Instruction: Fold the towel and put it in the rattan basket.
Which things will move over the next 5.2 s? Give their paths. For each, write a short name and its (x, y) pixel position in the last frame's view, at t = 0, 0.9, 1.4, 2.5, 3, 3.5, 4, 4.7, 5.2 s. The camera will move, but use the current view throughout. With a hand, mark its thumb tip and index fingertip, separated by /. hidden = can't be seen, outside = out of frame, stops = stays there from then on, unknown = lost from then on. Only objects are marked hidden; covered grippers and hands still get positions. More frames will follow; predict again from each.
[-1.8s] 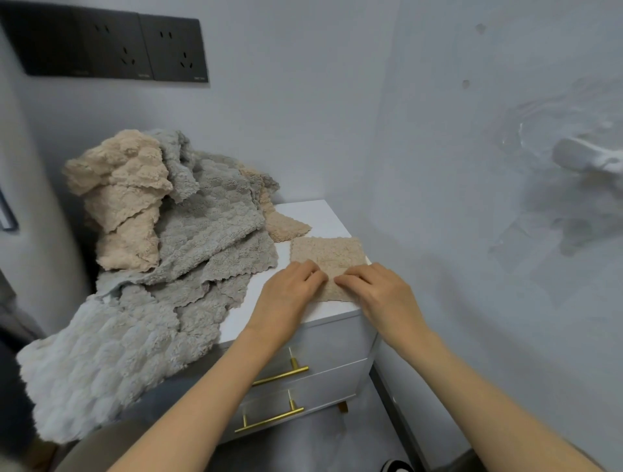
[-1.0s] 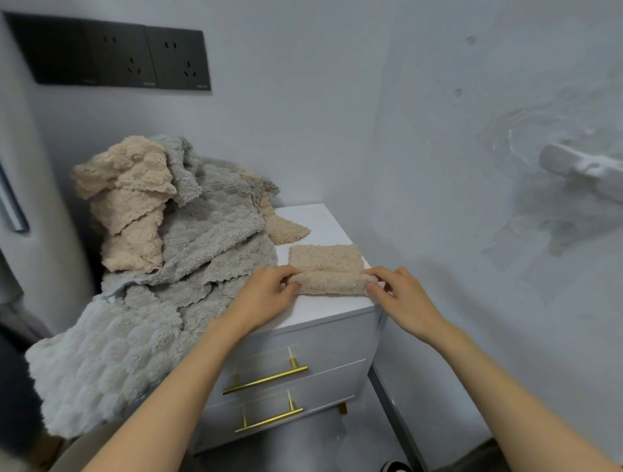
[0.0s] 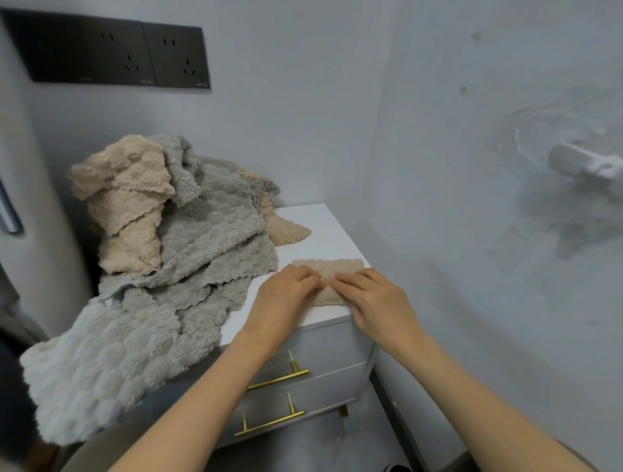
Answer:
beige textured towel: (328, 281) (332, 281) (330, 282) (563, 356) outside outside outside outside outside
left hand: (317, 289)/(323, 289) (300, 267)/(285, 286) (309, 281)/(283, 287) (447, 313)/(446, 309) outside outside outside outside outside
right hand: (349, 301)/(331, 283) (363, 273)/(374, 293) (362, 277)/(381, 278) (612, 301)/(610, 297) outside outside outside outside outside

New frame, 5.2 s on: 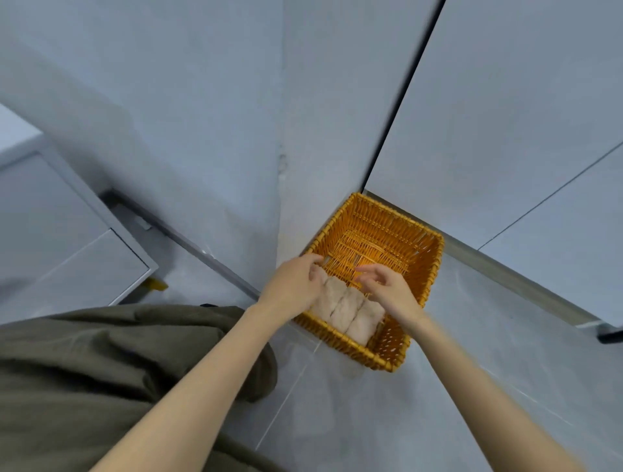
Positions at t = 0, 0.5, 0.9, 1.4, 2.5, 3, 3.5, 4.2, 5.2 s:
left hand: (320, 267)/(325, 252) (94, 160)/(116, 131) outside outside outside outside outside outside outside
right hand: (361, 274)/(354, 268) (195, 178)/(169, 162) outside outside outside outside outside outside outside

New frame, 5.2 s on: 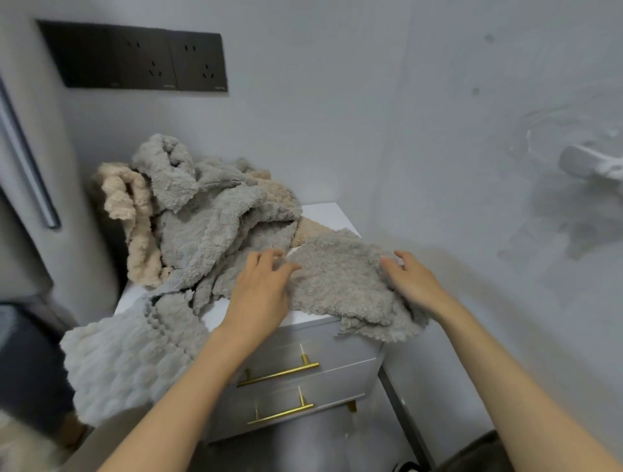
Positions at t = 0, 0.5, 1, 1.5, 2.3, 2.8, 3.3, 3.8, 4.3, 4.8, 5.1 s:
grey textured towel: (350, 282) (345, 296) (330, 304) (340, 298) (329, 290) (328, 284) (344, 267) (330, 286) (333, 289) stops
left hand: (276, 287)/(295, 263) (285, 284)/(289, 285) (284, 245)/(266, 232) (270, 250)/(267, 221) (271, 255)/(263, 229) (264, 247)/(262, 241) (262, 220)/(264, 232) (268, 246)/(261, 222) (312, 309)/(310, 287) (294, 284)/(296, 278) (304, 314)/(291, 313)
right hand: (385, 257)/(389, 256) (368, 273)/(367, 272) (393, 265)/(380, 259) (395, 251)/(413, 244) (409, 265)/(417, 255) (408, 262)/(417, 247) (434, 217)/(444, 218) (393, 241)/(405, 232) (399, 276)/(416, 286) (406, 278)/(414, 280) (409, 299)/(412, 293)

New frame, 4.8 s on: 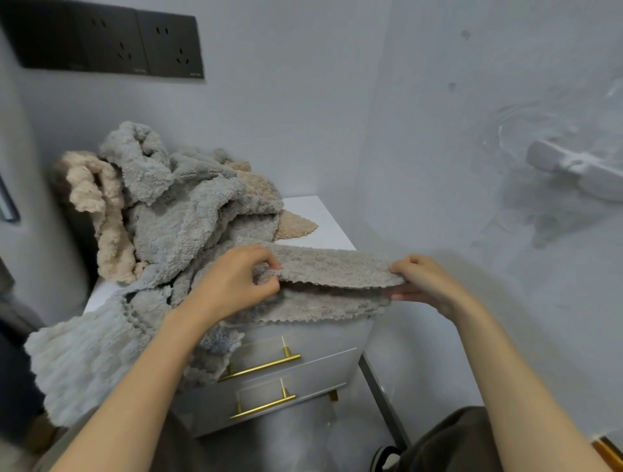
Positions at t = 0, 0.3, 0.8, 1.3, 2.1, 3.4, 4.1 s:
grey textured towel: (313, 280) (315, 284) (317, 286) (323, 272) (317, 267) (317, 257) (317, 255)
left hand: (277, 276)/(280, 271) (288, 306)/(274, 306) (294, 269)/(304, 260) (292, 269)/(295, 244) (305, 294)/(308, 267) (293, 278)/(264, 299) (286, 288)/(299, 283)
right hand: (388, 269)/(395, 271) (391, 290)/(393, 284) (377, 284)/(384, 290) (382, 230)/(379, 226) (347, 264)/(332, 254) (348, 284)/(367, 302) (344, 295)/(328, 277)

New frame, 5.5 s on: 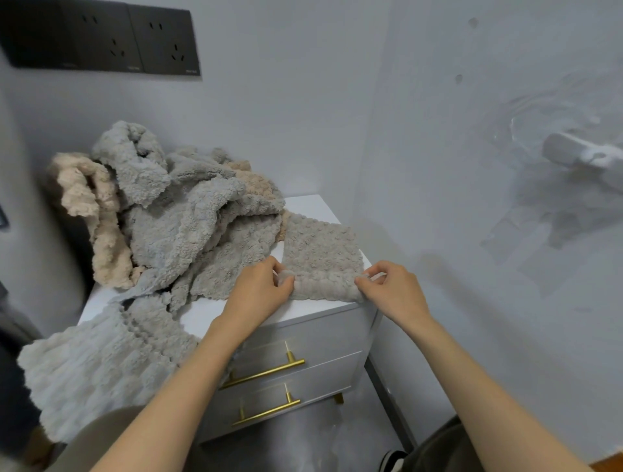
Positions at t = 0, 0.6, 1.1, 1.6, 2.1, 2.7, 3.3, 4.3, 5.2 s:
grey textured towel: (321, 260) (321, 257) (320, 259) (322, 260) (322, 269) (320, 267) (320, 267) (320, 279) (319, 277)
left hand: (288, 273)/(283, 276) (299, 292)/(311, 284) (279, 288)/(300, 272) (288, 275)/(292, 278) (290, 273)/(282, 284) (303, 277)/(311, 278) (298, 289)/(308, 269) (291, 269)/(282, 263) (298, 292)/(309, 266)
right hand: (358, 277)/(362, 278) (341, 305)/(325, 285) (361, 297)/(339, 276) (366, 285)/(353, 278) (364, 277)/(364, 273) (341, 294)/(327, 279) (355, 291)/(334, 264) (356, 278)/(364, 269) (354, 293)/(331, 264)

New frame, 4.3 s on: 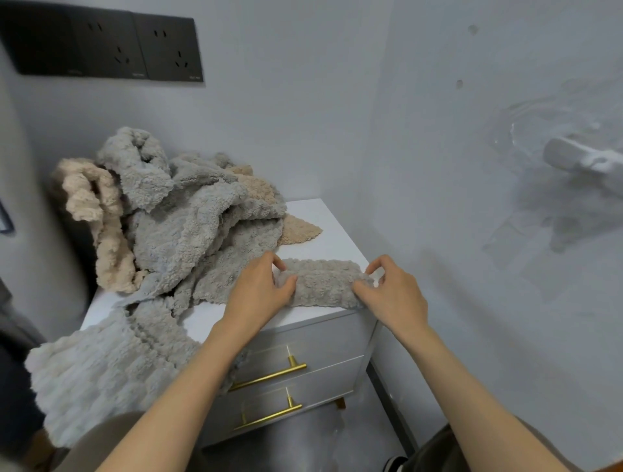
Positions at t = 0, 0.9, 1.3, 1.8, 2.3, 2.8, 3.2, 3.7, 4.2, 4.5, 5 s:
grey textured towel: (322, 283) (321, 281) (322, 283) (320, 283) (324, 290) (395, 311) (604, 435) outside outside outside outside
left hand: (293, 273)/(284, 267) (300, 296)/(311, 270) (301, 279)/(307, 265) (300, 272)/(291, 283) (312, 282)/(313, 271) (377, 268)/(374, 259) (597, 350)/(572, 323) outside outside outside outside
right hand: (358, 282)/(366, 273) (356, 297)/(333, 268) (354, 283)/(340, 271) (341, 280)/(362, 291) (346, 287)/(352, 290) (409, 296)/(404, 303) outside/(551, 379) outside outside outside outside

